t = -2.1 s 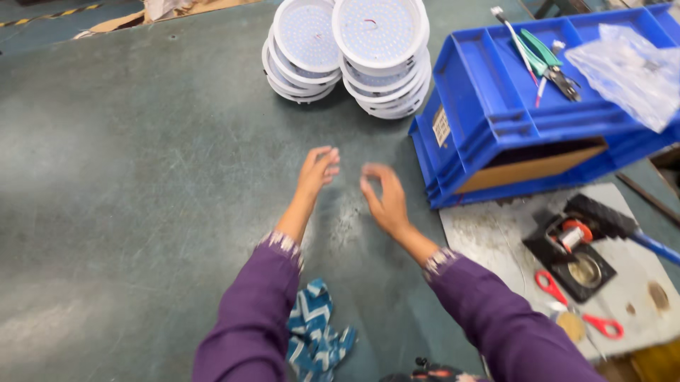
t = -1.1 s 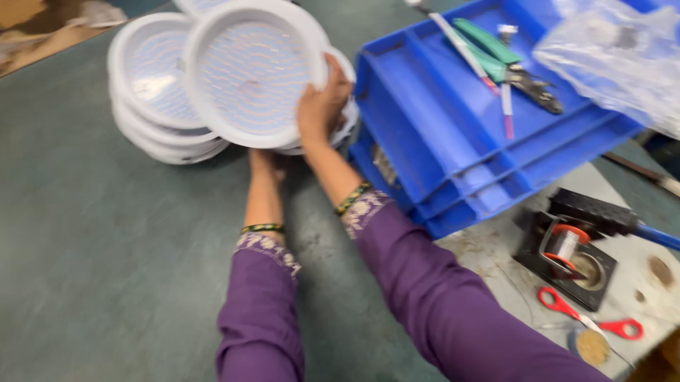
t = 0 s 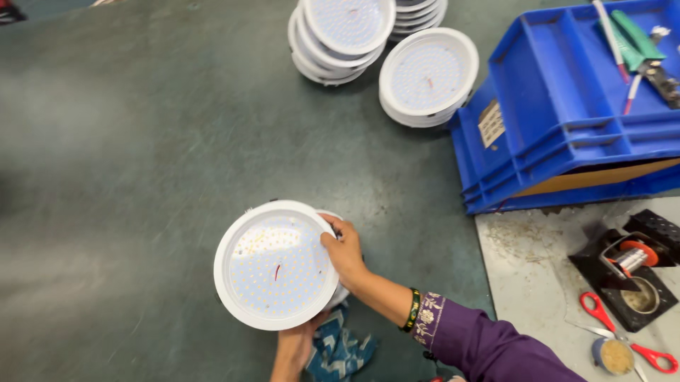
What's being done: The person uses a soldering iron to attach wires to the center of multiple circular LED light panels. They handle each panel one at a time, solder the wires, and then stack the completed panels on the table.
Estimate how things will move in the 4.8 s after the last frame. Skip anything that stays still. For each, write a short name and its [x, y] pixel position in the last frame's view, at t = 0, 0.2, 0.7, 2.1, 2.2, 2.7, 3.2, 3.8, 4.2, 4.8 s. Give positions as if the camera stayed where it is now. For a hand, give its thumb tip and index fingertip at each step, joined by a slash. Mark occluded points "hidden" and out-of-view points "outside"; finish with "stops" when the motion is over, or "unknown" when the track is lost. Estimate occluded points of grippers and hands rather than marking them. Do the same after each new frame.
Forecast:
stack of round white LED panels: [277, 265] [262, 287] [289, 362] stops
stack of round white LED panels: [428, 76] [428, 76] [428, 76] [391, 72] [388, 71] [345, 158] [314, 261] [367, 252] stops
stack of round white LED panels: [342, 27] [342, 27] [342, 27] [284, 45] [271, 53] [206, 173] [164, 307] [293, 282] stops
stack of round white LED panels: outside outside outside outside outside outside outside hidden hidden [399, 54]
stack of round white LED panels: [418, 17] [418, 17] [418, 17] [418, 17] [418, 17] [418, 17] [418, 17] [418, 17] [418, 17] [397, 69]
left hand: [306, 306]/[304, 290] [289, 358]/[288, 340] [252, 220]/[243, 189] [247, 69]/[238, 80] [229, 74]/[224, 80] [166, 188]/[163, 179] [159, 325]/[143, 321] [171, 359]/[156, 356] [239, 141]/[238, 112] [369, 65]/[369, 65]
right hand: [322, 236]/[318, 214] [305, 262]/[299, 238] [406, 142]/[408, 153] [387, 110]/[389, 108] [386, 109]/[390, 104] [362, 182]/[361, 169] [345, 274]/[347, 251] [415, 109]/[411, 112] [411, 67]/[412, 75] [391, 82]/[395, 85]

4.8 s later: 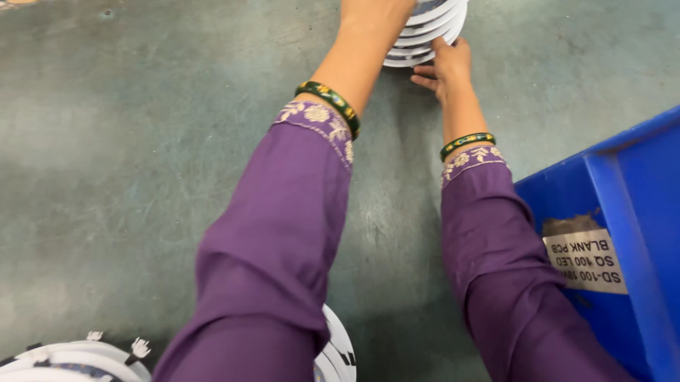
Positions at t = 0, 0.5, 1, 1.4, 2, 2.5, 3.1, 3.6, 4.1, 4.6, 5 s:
stack of round white LED panels: [430, 5] [405, 8] [415, 177] outside outside outside outside outside outside outside outside
stack of round white LED panels: [423, 40] [419, 78] [453, 250] [602, 285] outside outside outside stops
left hand: [397, 5]/[398, 3] [396, 45]/[407, 38] [387, 207]/[396, 204] outside outside outside outside outside outside outside outside
right hand: [434, 31]/[441, 35] [409, 83]/[435, 76] [438, 189]/[468, 167] [518, 290]/[511, 280] outside outside outside outside outside outside outside

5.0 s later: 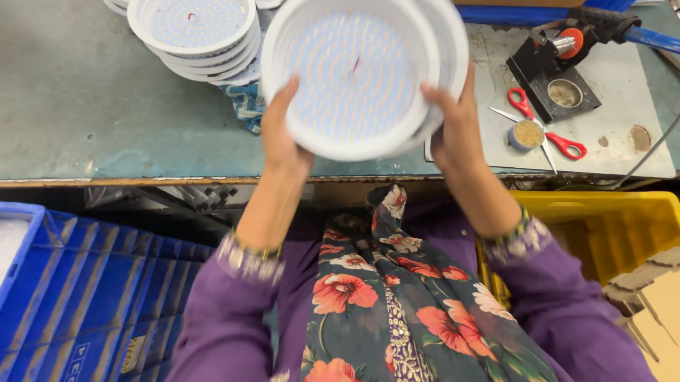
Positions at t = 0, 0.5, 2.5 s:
stack of round white LED panels: [357, 74] [364, 132] [282, 146]
left hand: [293, 89]/[305, 72] [318, 126]/[318, 109] [186, 171]/[186, 160]
right hand: [426, 97]/[447, 55] [416, 144]/[430, 119] [416, 258]/[408, 245]

